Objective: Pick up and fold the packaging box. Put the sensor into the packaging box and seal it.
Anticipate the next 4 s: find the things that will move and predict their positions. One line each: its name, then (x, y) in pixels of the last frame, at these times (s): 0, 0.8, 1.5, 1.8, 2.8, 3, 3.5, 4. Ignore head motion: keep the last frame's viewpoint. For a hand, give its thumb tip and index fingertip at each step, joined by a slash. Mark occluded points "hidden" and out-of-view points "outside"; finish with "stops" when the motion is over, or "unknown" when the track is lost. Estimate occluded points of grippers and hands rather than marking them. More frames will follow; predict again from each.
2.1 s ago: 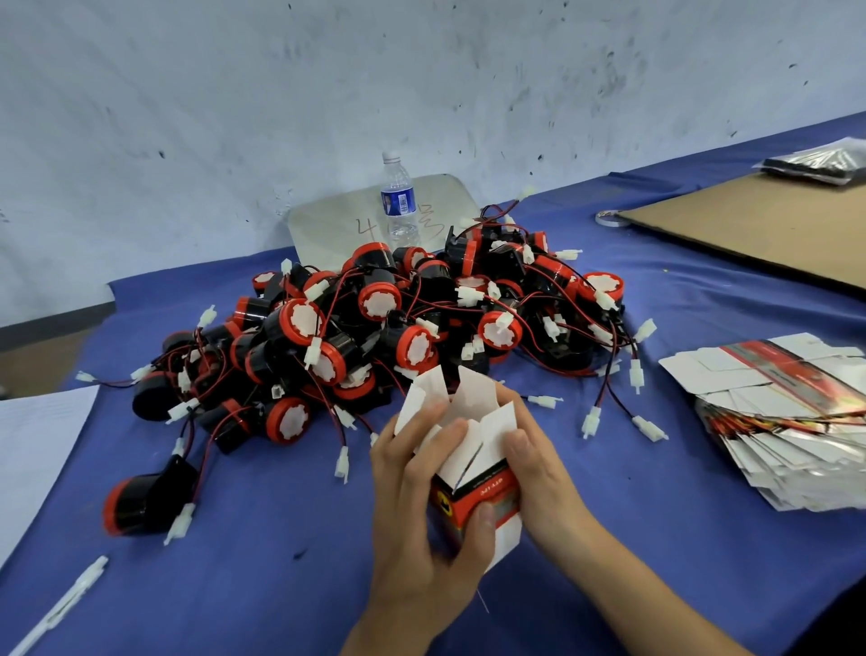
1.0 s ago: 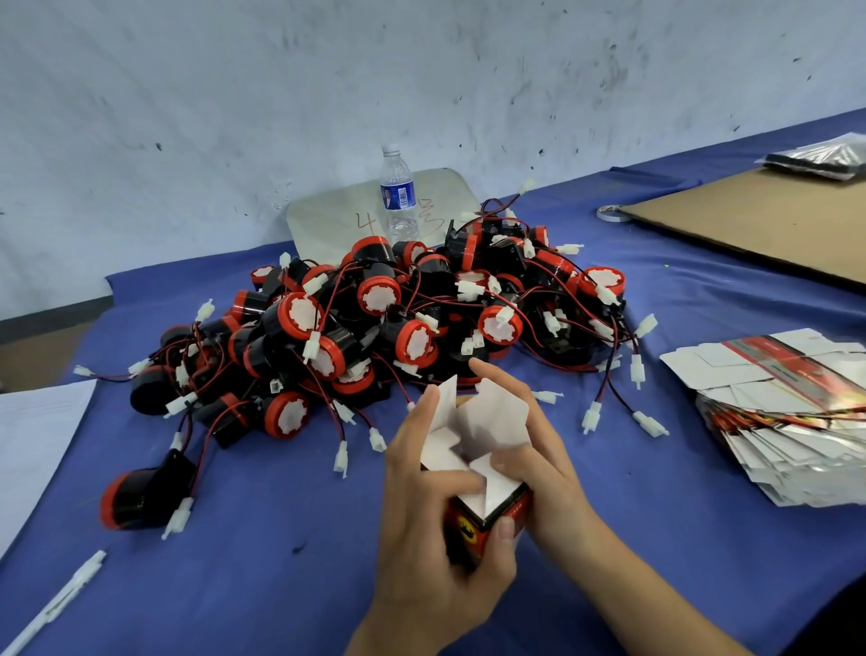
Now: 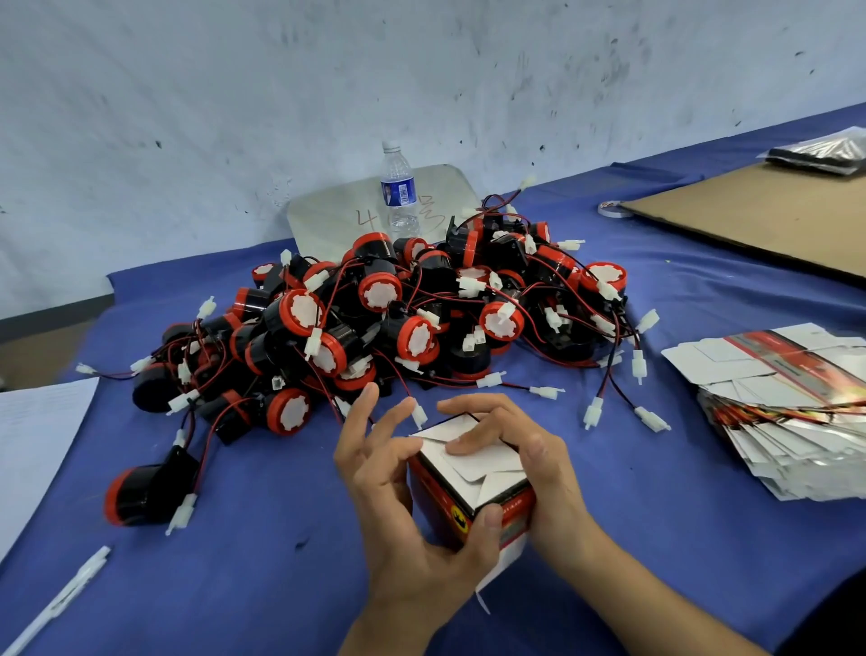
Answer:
red and white packaging box: (474, 484) (469, 477) (458, 462) (472, 440) (422, 449) (416, 442) (399, 443) (410, 428)
black and red wired sensor: (501, 322) (501, 322) (501, 322) (501, 322) (498, 318) (490, 322) (463, 375) (454, 392)
left hand: (495, 489)/(429, 430) (508, 489)/(432, 398) (500, 499)/(417, 394) (511, 487)/(431, 387) (380, 424)/(452, 422) (365, 422)/(426, 412) (330, 417)/(402, 411) (379, 426)/(425, 423)
right hand: (519, 414)/(449, 446) (491, 460)/(451, 397) (483, 429)/(447, 390) (498, 418)/(470, 355) (502, 335)/(525, 314) (489, 331)/(520, 307) (510, 311)/(509, 302) (418, 429)/(423, 368)

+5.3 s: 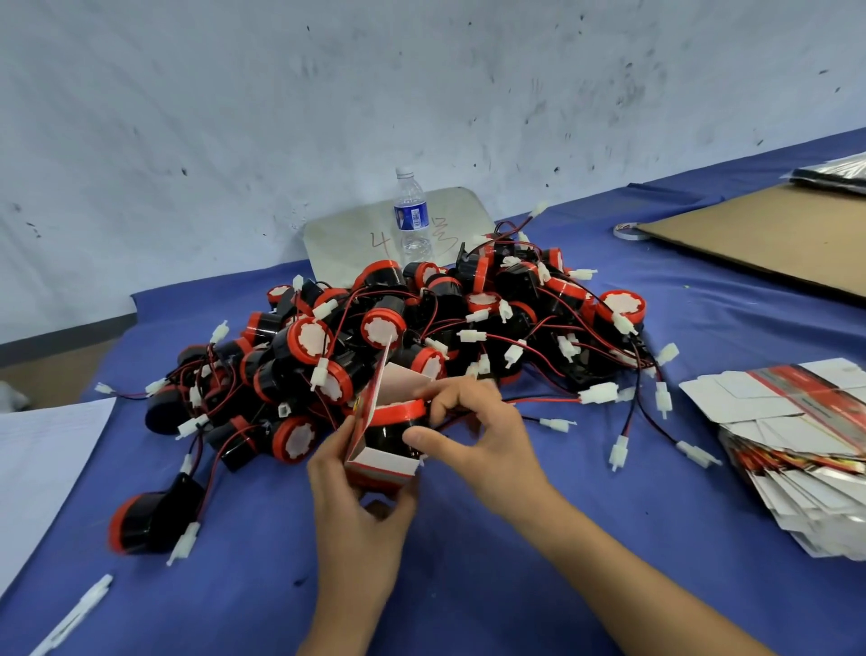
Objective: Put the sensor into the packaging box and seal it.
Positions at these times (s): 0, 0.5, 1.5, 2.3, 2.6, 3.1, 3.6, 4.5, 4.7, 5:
red and white packaging box: (383, 446) (401, 450) (449, 468) (420, 441) (437, 452) (425, 452) (427, 453) (419, 450) (406, 445) (403, 433)
black and red wired sensor: (396, 426) (415, 412) (403, 453) (433, 461) (437, 461) (434, 462) (438, 462) (438, 451) hidden hidden
left hand: (419, 474)/(364, 426) (427, 482)/(379, 425) (451, 491)/(371, 409) (452, 494)/(433, 413) (459, 490)/(452, 442) (469, 497)/(415, 429) (470, 493)/(393, 421) (443, 477)/(424, 425) (413, 471)/(406, 418) (418, 486)/(399, 425)
right hand: (404, 435)/(435, 427) (469, 391)/(455, 364) (376, 487)/(390, 399) (443, 441)/(426, 438) (482, 374)/(483, 331) (446, 408)/(423, 376) (464, 426)/(453, 426) (439, 441)/(431, 456) (439, 456)/(413, 419) (422, 471)/(395, 405)

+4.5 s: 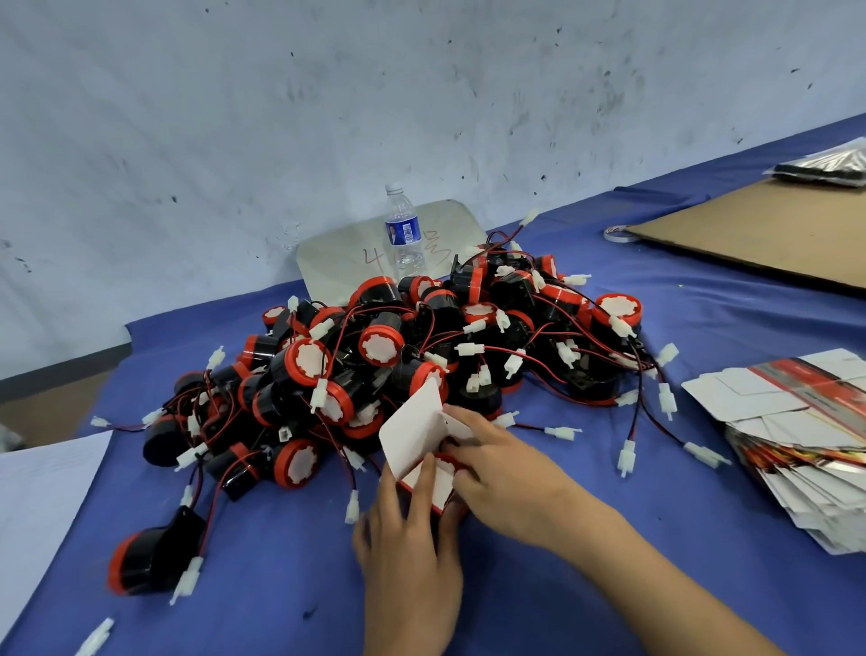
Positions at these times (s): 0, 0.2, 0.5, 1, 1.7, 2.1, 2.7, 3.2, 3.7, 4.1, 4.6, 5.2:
red and white packaging box: (425, 467) (411, 462) (407, 451) (420, 461) (475, 487) (451, 487) (439, 494) (445, 492) (447, 487) (443, 482) stops
left hand: (451, 494)/(428, 441) (420, 489)/(410, 435) (425, 504)/(403, 442) (421, 508)/(430, 466) (478, 504)/(490, 483) (451, 503)/(465, 473) (434, 493)/(417, 465) (411, 493)/(422, 487) (407, 495)/(424, 486) (435, 506)/(438, 479) (434, 500)/(448, 476) (437, 501)/(456, 465)
right hand: (444, 456)/(437, 472) (446, 472)/(416, 435) (429, 489)/(397, 423) (449, 466)/(445, 463) (454, 413)/(435, 415) (450, 494)/(418, 449) (444, 485)/(419, 459) (447, 495)/(418, 466) (484, 495)/(434, 468) (476, 483)/(446, 472) (472, 478)/(462, 482) (472, 477)/(457, 451)

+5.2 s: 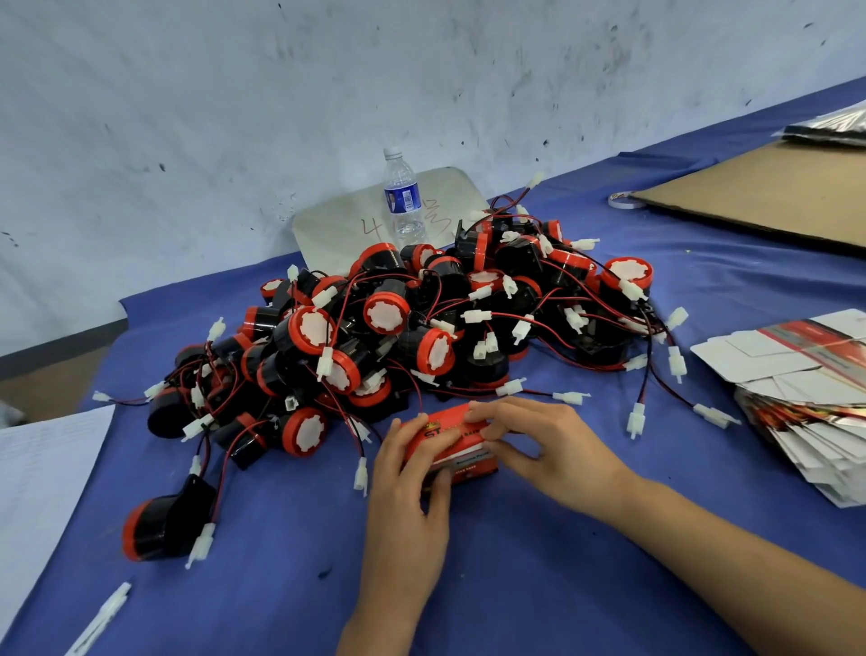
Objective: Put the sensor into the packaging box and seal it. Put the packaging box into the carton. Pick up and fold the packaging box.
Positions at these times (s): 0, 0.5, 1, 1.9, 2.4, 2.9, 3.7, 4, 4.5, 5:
red and white packaging box: (453, 444) (451, 442) (479, 463) (489, 461) outside hidden hidden hidden hidden hidden
red and white packaging box: (808, 353) (808, 353) (808, 353) (808, 353) (808, 353) (808, 353) outside (788, 230) (419, 425) (392, 431)
left hand: (447, 465)/(467, 429) (453, 469)/(463, 419) (514, 492)/(477, 436) (521, 502)/(471, 435) (502, 500)/(491, 433) (507, 497)/(514, 460) (510, 497)/(531, 481) (530, 494)/(523, 442) (508, 470)/(348, 390) (479, 462)/(366, 407)
right hand: (483, 441)/(467, 416) (486, 455)/(488, 444) (496, 425)/(487, 425) (490, 489)/(505, 415) outside outside/(834, 332) outside outside/(790, 184) (506, 505)/(419, 425) (452, 489)/(435, 382)

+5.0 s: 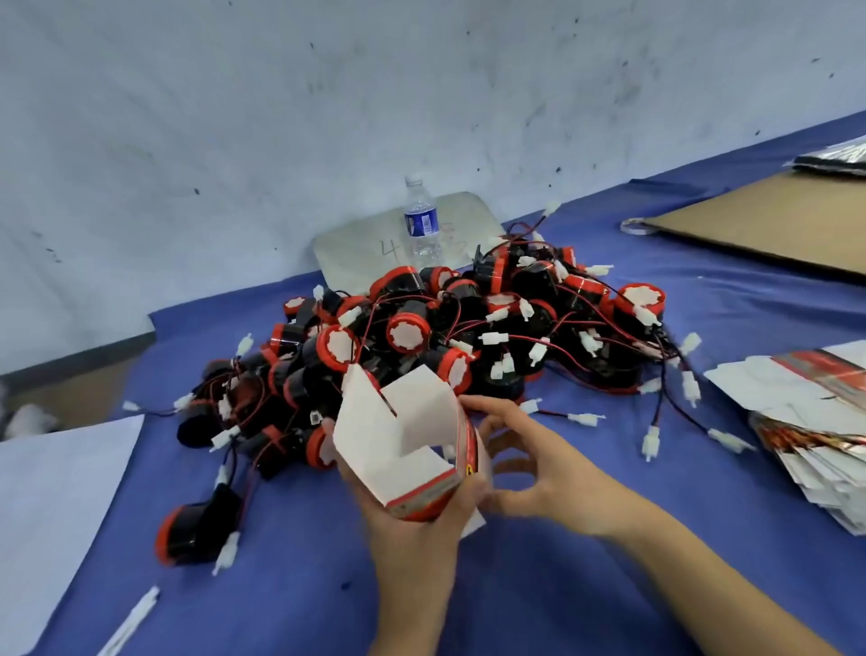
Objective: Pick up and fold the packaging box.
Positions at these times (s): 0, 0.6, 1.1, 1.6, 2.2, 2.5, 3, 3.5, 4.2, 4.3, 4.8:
red and white packaging box: (413, 446) (467, 475) (499, 455) (490, 445) (462, 454) (471, 458) (466, 483) (474, 482) (469, 481) (468, 482) (484, 483)
left hand: (499, 478)/(390, 422) (447, 447)/(395, 408) (477, 483)/(432, 397) (467, 492)/(428, 419) (436, 469)/(430, 434) (453, 478)/(431, 412) (444, 489)/(417, 419) (497, 490)/(422, 412) (465, 499)/(413, 402) (451, 497)/(420, 407) (479, 500)/(446, 403)
right hand: (472, 505)/(456, 400) (493, 434)/(480, 395) (521, 405)/(504, 404) (527, 404)/(485, 404) (492, 456)/(466, 393) (502, 448)/(474, 406) (504, 436)/(472, 381) (501, 441)/(465, 403) (470, 457)/(453, 424) (468, 460)/(453, 422) (475, 453)/(474, 434)

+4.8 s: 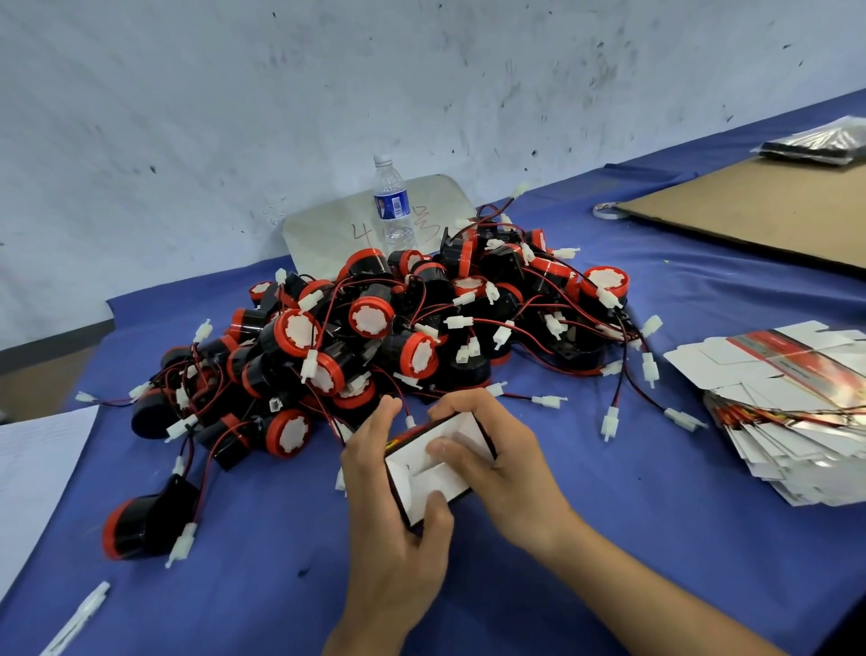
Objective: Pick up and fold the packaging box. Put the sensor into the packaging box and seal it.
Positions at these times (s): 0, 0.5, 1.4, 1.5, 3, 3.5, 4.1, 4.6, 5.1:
red and white packaging box: (438, 467) (428, 444) (432, 440) (437, 445) (467, 439) (453, 500) (462, 457) (423, 453) (436, 426)
black and red wired sensor: (332, 369) (332, 369) (332, 369) (332, 369) (435, 471) (433, 442) (474, 460) (424, 410) (405, 467)
left hand: (433, 484)/(398, 387) (401, 458)/(347, 385) (442, 495)/(440, 395) (445, 494)/(453, 405) (481, 507)/(418, 428) (448, 461)/(400, 404) (486, 506)/(406, 399) (468, 474)/(361, 391) (463, 491)/(361, 414)
right hand: (430, 437)/(430, 418) (465, 430)/(437, 390) (485, 403)/(494, 367) (476, 400)/(484, 377) (559, 324)/(537, 365) (427, 462)/(440, 383) (466, 392)/(457, 375) (476, 405)/(451, 379) (448, 441)/(417, 404)

